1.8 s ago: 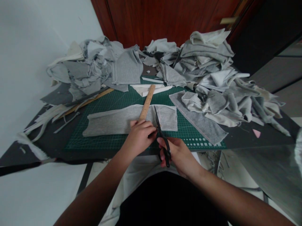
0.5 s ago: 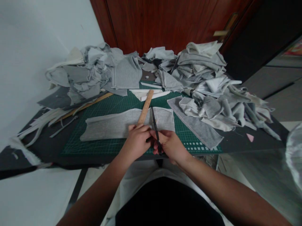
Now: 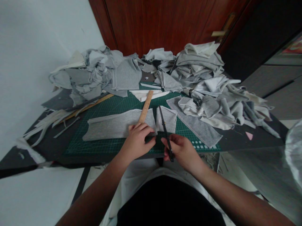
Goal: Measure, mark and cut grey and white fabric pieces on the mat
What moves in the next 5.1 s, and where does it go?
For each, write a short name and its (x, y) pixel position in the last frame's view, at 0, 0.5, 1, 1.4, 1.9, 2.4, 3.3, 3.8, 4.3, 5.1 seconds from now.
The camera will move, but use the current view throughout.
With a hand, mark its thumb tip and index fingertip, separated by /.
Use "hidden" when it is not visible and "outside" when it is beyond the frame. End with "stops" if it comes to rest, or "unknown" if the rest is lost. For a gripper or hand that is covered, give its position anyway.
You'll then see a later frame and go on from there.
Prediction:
black scissors: (167, 135) (251, 123) (230, 122) (244, 130) stops
wide wooden ruler: (144, 113) (151, 119) (88, 102) (77, 107) (40, 135) stops
long grey fabric piece: (120, 125) (123, 127) (123, 127) (119, 129) (123, 128) (124, 117) (173, 190) (178, 165) hidden (230, 163)
left hand: (153, 137)/(154, 136) (144, 123)/(142, 115) (92, 114)/(88, 105) (83, 116)/(82, 110) (124, 142)/(125, 135) (84, 113)/(82, 113) (139, 155)/(135, 118) unknown
right hand: (160, 137)/(166, 146) (243, 132)/(248, 143) (225, 125)/(224, 123) (137, 144)/(132, 135) (144, 139)/(142, 138) (161, 100)/(156, 98) (172, 130)/(165, 132) (240, 100)/(226, 101) (171, 138)/(172, 144) unknown

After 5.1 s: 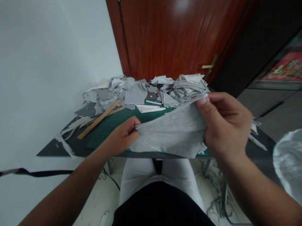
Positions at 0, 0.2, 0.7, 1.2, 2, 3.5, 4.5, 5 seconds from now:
long grey fabric piece: (172, 131) (170, 132) (172, 129) (157, 124) (155, 128) (159, 150) hidden hidden
left hand: (138, 132)/(138, 133) (139, 134)/(138, 130) (113, 116)/(112, 122) (129, 104)/(133, 111) unknown
right hand: (198, 99)/(195, 101) (204, 98)/(201, 100) (231, 105)/(225, 108) (190, 102)/(191, 109) (153, 123)/(153, 117) (163, 133)/(164, 137) unknown

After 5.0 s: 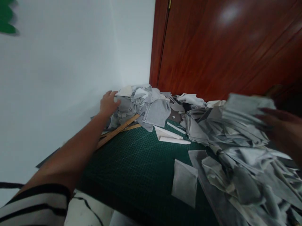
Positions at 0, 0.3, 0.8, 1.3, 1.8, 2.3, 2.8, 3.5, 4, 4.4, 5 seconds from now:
long grey fabric piece: hidden hidden (230, 126) (243, 133) stops
white fabric piece: (124, 92) (124, 92) (124, 90) (116, 88) outside (169, 189) outside outside outside (184, 193) (159, 177)
left hand: (120, 101)/(118, 93) (123, 101)/(121, 94) (120, 93)/(118, 93) (113, 72)/(110, 69) (190, 203)/(182, 188) (148, 149)/(140, 142) (168, 183)/(160, 164) outside (92, 218)/(105, 169) (103, 136)/(98, 131) (137, 168)/(139, 164)

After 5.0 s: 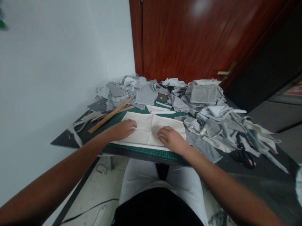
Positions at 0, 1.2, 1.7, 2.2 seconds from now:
white fabric piece: (151, 130) (154, 136) (150, 133) (147, 136)
left hand: (134, 129)/(135, 129) (146, 118)/(150, 109) (129, 138)/(134, 130) (124, 155)/(123, 152)
right hand: (159, 137)/(157, 136) (138, 162)/(131, 150) (142, 163)/(138, 146) (172, 164)/(164, 159)

